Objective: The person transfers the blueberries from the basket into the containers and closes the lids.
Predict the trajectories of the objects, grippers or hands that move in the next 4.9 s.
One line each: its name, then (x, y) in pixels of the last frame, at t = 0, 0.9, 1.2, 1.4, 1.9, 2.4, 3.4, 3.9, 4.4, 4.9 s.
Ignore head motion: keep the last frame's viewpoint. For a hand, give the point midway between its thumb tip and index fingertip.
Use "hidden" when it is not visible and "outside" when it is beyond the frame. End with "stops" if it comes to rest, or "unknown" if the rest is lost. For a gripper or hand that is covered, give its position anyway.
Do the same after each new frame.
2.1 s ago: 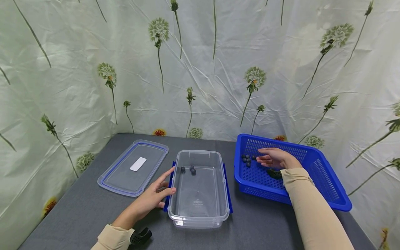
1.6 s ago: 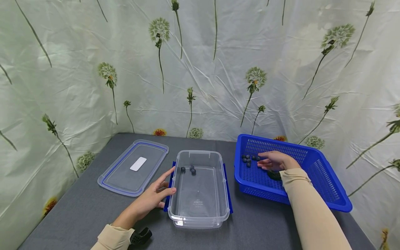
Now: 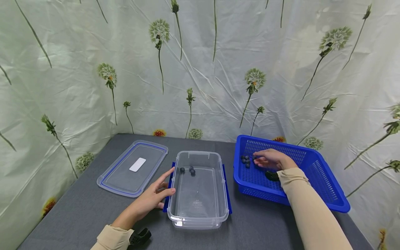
blueberry: (255, 157) (250, 150) (248, 147) (244, 145) (236, 144) (223, 147) (200, 159) (196, 167) stops
right hand: (254, 156) (250, 148) (247, 144) (244, 143) (236, 141) (222, 144) (198, 156) (194, 158) (198, 155) (204, 152)

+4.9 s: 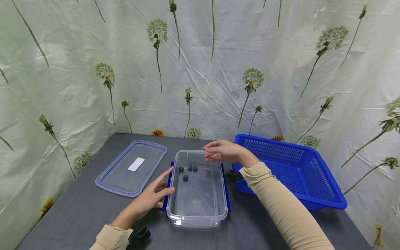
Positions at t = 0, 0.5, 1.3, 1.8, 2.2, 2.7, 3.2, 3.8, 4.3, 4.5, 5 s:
blueberry: (246, 164) (246, 164) (246, 164) (246, 164) hidden hidden hidden (246, 162) (244, 157) (243, 154) (243, 151)
right hand: (203, 151) (213, 146) (235, 143) (244, 146) (244, 154) (242, 160) (244, 163) (242, 160) (240, 155) (239, 154) (240, 148)

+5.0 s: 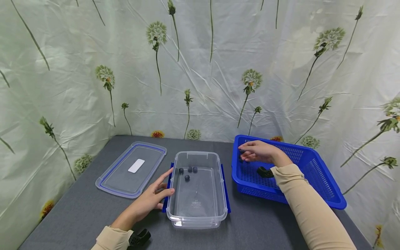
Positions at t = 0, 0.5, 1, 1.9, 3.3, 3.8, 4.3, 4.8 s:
blueberry: (242, 151) (239, 149) (230, 148) (207, 155) (182, 181) stops
right hand: (239, 149) (237, 146) (228, 146) (205, 154) (195, 160) (204, 154) (217, 148) (232, 144)

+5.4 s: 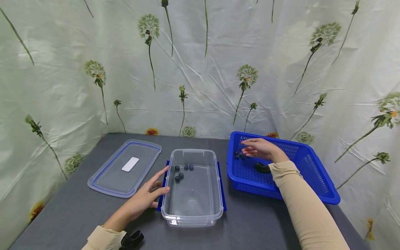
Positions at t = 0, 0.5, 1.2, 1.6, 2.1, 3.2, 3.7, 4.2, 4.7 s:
blueberry: (248, 156) (248, 156) (248, 156) (249, 157) (247, 154) (231, 146) (221, 148) (210, 152) (199, 157)
right hand: (242, 143) (249, 148) (249, 155) (248, 159) (246, 155) (230, 147) (221, 148) (209, 151) (198, 157)

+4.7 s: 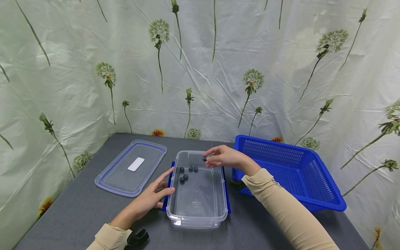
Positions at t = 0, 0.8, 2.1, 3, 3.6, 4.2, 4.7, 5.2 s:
blueberry: (204, 159) (195, 170) (185, 172) stops
right hand: (203, 159) (192, 168) (202, 155) (222, 146) (234, 143) (245, 147) (248, 155) (246, 159)

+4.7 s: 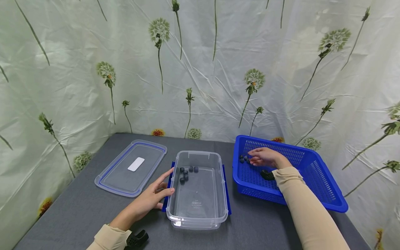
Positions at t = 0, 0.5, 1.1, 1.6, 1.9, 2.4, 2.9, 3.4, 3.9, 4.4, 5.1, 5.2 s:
blueberry: (248, 160) (248, 160) (248, 161) (249, 161) (249, 160) (245, 155) (242, 152) (240, 150) (234, 149) (222, 151) (202, 161) (200, 162)
right hand: (248, 155) (247, 160) (246, 161) (248, 161) (247, 160) (243, 155) (240, 152) (239, 150) (232, 149) (220, 151) (200, 160) (198, 161)

